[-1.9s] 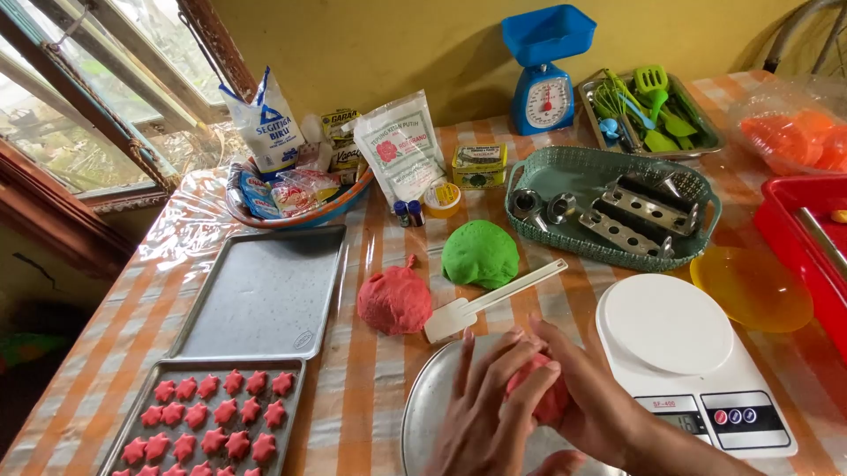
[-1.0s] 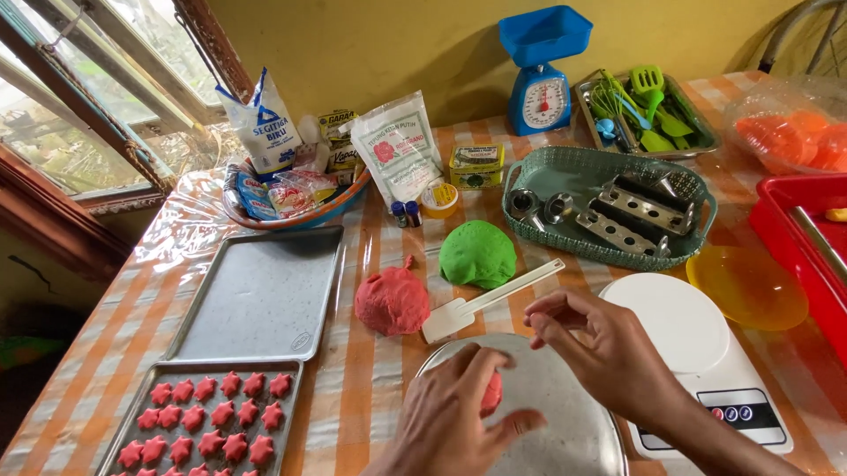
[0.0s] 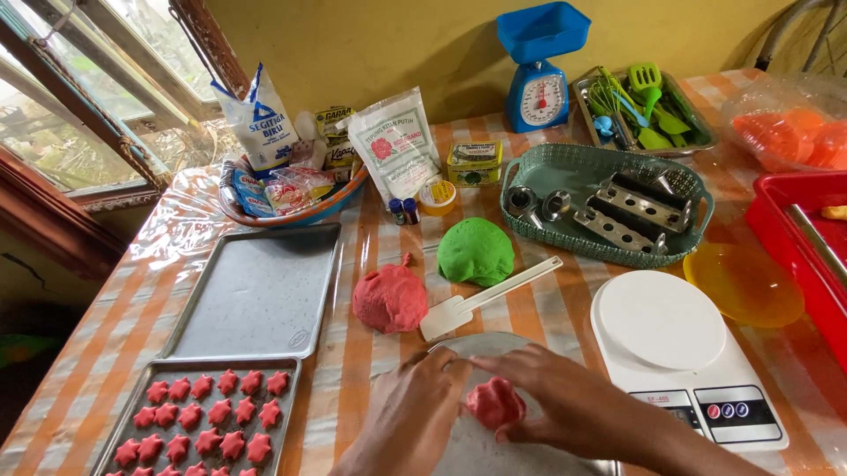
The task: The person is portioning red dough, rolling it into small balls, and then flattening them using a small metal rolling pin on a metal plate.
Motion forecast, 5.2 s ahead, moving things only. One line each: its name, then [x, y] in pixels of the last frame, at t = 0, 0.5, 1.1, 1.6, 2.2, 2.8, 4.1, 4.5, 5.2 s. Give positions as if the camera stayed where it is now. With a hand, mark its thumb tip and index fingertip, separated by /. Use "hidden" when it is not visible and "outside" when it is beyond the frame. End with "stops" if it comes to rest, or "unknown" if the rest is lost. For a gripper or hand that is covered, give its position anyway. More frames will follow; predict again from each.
small piece of red dough: [494, 403] [468, 396] [475, 399] [483, 402] [491, 352] [483, 390] [474, 412] [473, 415] [488, 371]
left hand: [446, 403]/[465, 375] [461, 375]/[473, 316] [424, 342]/[484, 288] [463, 350]/[466, 269] [440, 325]/[465, 251] [490, 353]/[492, 292] [434, 313]/[485, 267] [448, 321]/[478, 271] [465, 339]/[513, 281]
right hand: [500, 439]/[468, 361] [453, 446]/[433, 339] outside/[426, 355] [489, 463]/[446, 323] [521, 348]/[477, 239] [486, 442]/[448, 303] [451, 411]/[434, 322] [463, 409]/[438, 312] [510, 358]/[472, 248]

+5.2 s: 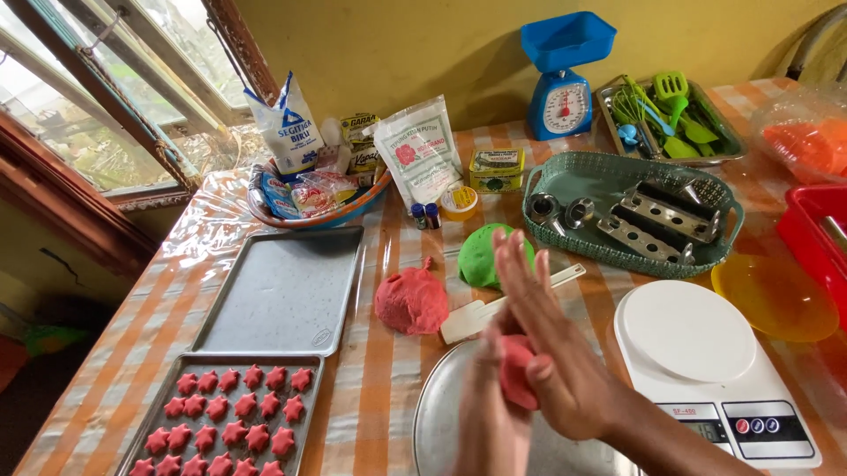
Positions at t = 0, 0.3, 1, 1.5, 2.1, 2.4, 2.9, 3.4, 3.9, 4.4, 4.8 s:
small piece of red dough: [519, 372] [474, 402] [516, 372] [508, 378] [499, 385] [481, 403] [485, 404] [487, 390] [493, 376] [503, 394] [482, 393]
left hand: [497, 339]/[542, 286] [423, 298]/[473, 266] [490, 340]/[523, 321] [476, 349]/[470, 294] [461, 331]/[493, 289] [432, 322]/[482, 287] [448, 317]/[484, 295] [446, 327]/[494, 286] [464, 326]/[515, 299] [470, 338]/[527, 307] [429, 320]/[486, 288]
right hand: [544, 359]/[504, 252] [483, 471]/[451, 330] [525, 390]/[494, 275] [488, 433]/[459, 314] [522, 387]/[486, 281] [498, 468]/[467, 323] [498, 457]/[468, 323] [485, 405]/[477, 306] [495, 377]/[481, 283] [513, 399]/[487, 285] [489, 431]/[465, 308]

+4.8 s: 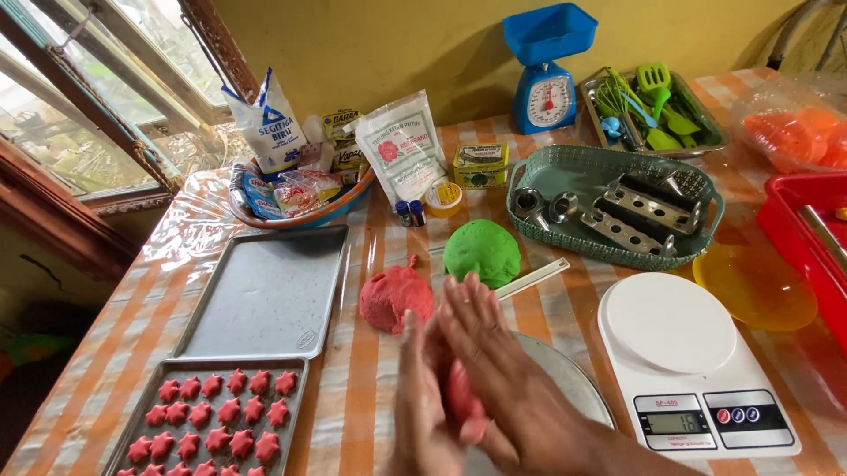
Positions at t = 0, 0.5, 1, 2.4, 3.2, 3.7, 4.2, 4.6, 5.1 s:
small piece of red dough: [464, 394] [474, 385] [481, 390] [500, 404] [515, 429] [521, 439] [512, 438] [505, 437] [496, 436]
small metal rolling pin: [827, 241] [827, 241] [827, 241] [827, 241] [827, 241] [827, 241] [827, 241] outside outside
left hand: [412, 321]/[470, 286] [432, 329]/[491, 295] [453, 342]/[486, 301] [509, 371]/[524, 342] [527, 436]/[519, 413] [520, 467]/[515, 409] [571, 399]/[582, 374] [612, 400]/[623, 370] [574, 384]/[581, 354]
right hand: [468, 434]/[445, 309] [476, 409]/[459, 291] [473, 420]/[450, 304] [498, 446]/[454, 305] [540, 300]/[524, 283] [546, 290]/[528, 282] outside outside outside

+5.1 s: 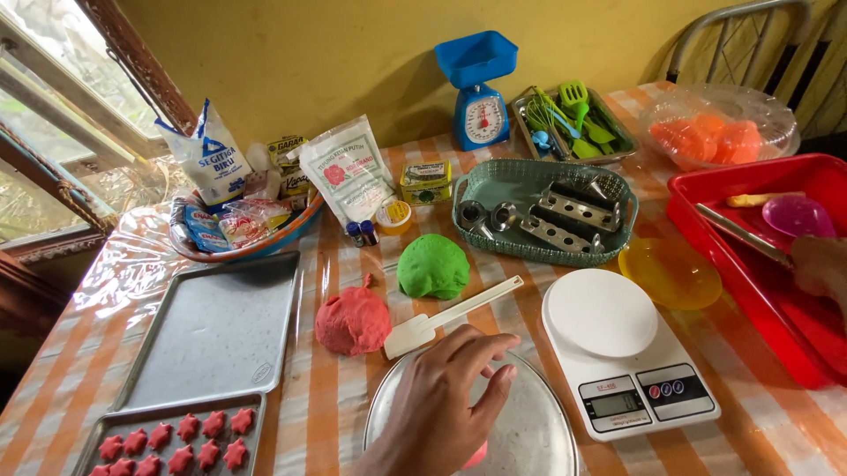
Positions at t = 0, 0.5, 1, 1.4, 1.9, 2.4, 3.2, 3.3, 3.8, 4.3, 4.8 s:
small metal rolling pin: [778, 255] [670, 309] [475, 406] [460, 416] [457, 436] [449, 423] [448, 408] [448, 408] [443, 389] stops
left hand: [513, 370]/[517, 343] [453, 354]/[455, 323] [442, 452]/[400, 429] [426, 459]/[387, 442] [428, 475]/outside [425, 467]/[393, 447] [422, 449]/[387, 438] [421, 447]/[386, 437] [411, 417]/[390, 408] [410, 412]/[392, 405] [408, 423]/[399, 402]

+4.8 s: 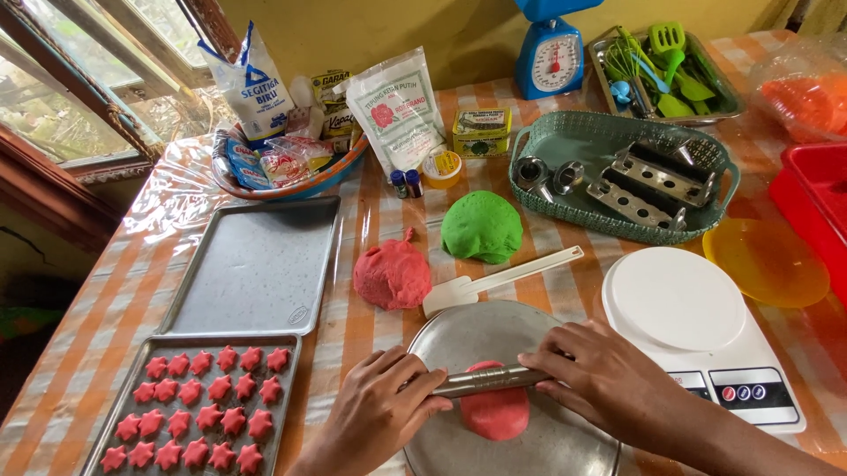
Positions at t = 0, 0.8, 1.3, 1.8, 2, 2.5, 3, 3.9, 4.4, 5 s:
small piece of red dough: [495, 401] [495, 401] [491, 386] stops
small metal rolling pin: [503, 378] [514, 440] [512, 422] [504, 403] [506, 403] [502, 396] [503, 393] [500, 383] [500, 377] [498, 367]
left hand: [451, 400]/[443, 377] [466, 460]/[445, 444] [469, 458]/[450, 411] [459, 426]/[450, 403] [457, 426]/[446, 404] [455, 418]/[447, 390] [453, 416]/[450, 397] [452, 407]/[445, 385] [447, 409]/[438, 386] [444, 393]/[438, 366]
right hand: [538, 390]/[520, 363] [563, 451]/[540, 436] [558, 431]/[539, 417] [546, 409]/[530, 398] [549, 425]/[543, 395] [548, 405]/[537, 399] [551, 406]/[550, 391] [546, 393]/[534, 376] [546, 390]/[538, 373] [543, 378]/[536, 362]

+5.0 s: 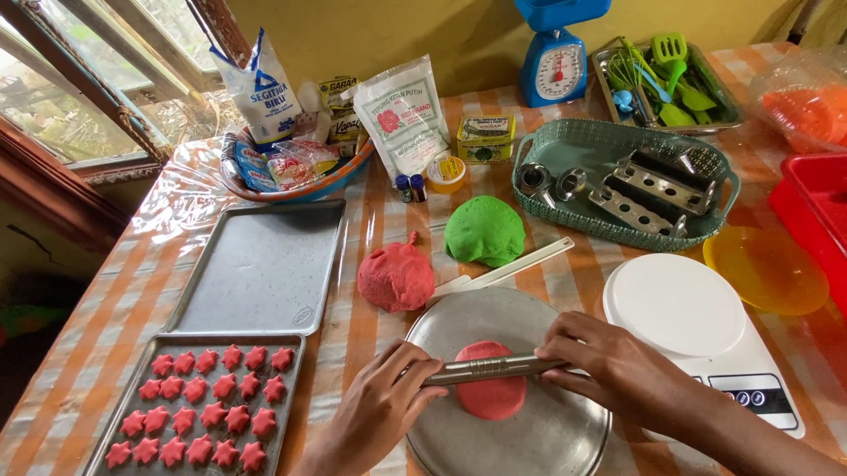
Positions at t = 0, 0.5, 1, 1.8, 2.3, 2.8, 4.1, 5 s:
small metal rolling pin: [500, 368] [496, 356] [493, 347] [501, 365] [502, 383] [501, 379] [498, 349] [504, 378]
left hand: [447, 393]/[441, 366] [438, 373]/[442, 343] [431, 370]/[437, 331] [439, 393]/[439, 366] [445, 412]/[443, 386] [444, 404]/[444, 376] [436, 368]/[431, 359] [435, 407]/[446, 374]
right hand: [545, 379]/[538, 363] [563, 367]/[525, 338] [553, 351]/[519, 318] [556, 372]/[536, 354] [554, 385]/[535, 372] [546, 390]/[541, 378] [537, 358]/[529, 339] [566, 382]/[537, 361]

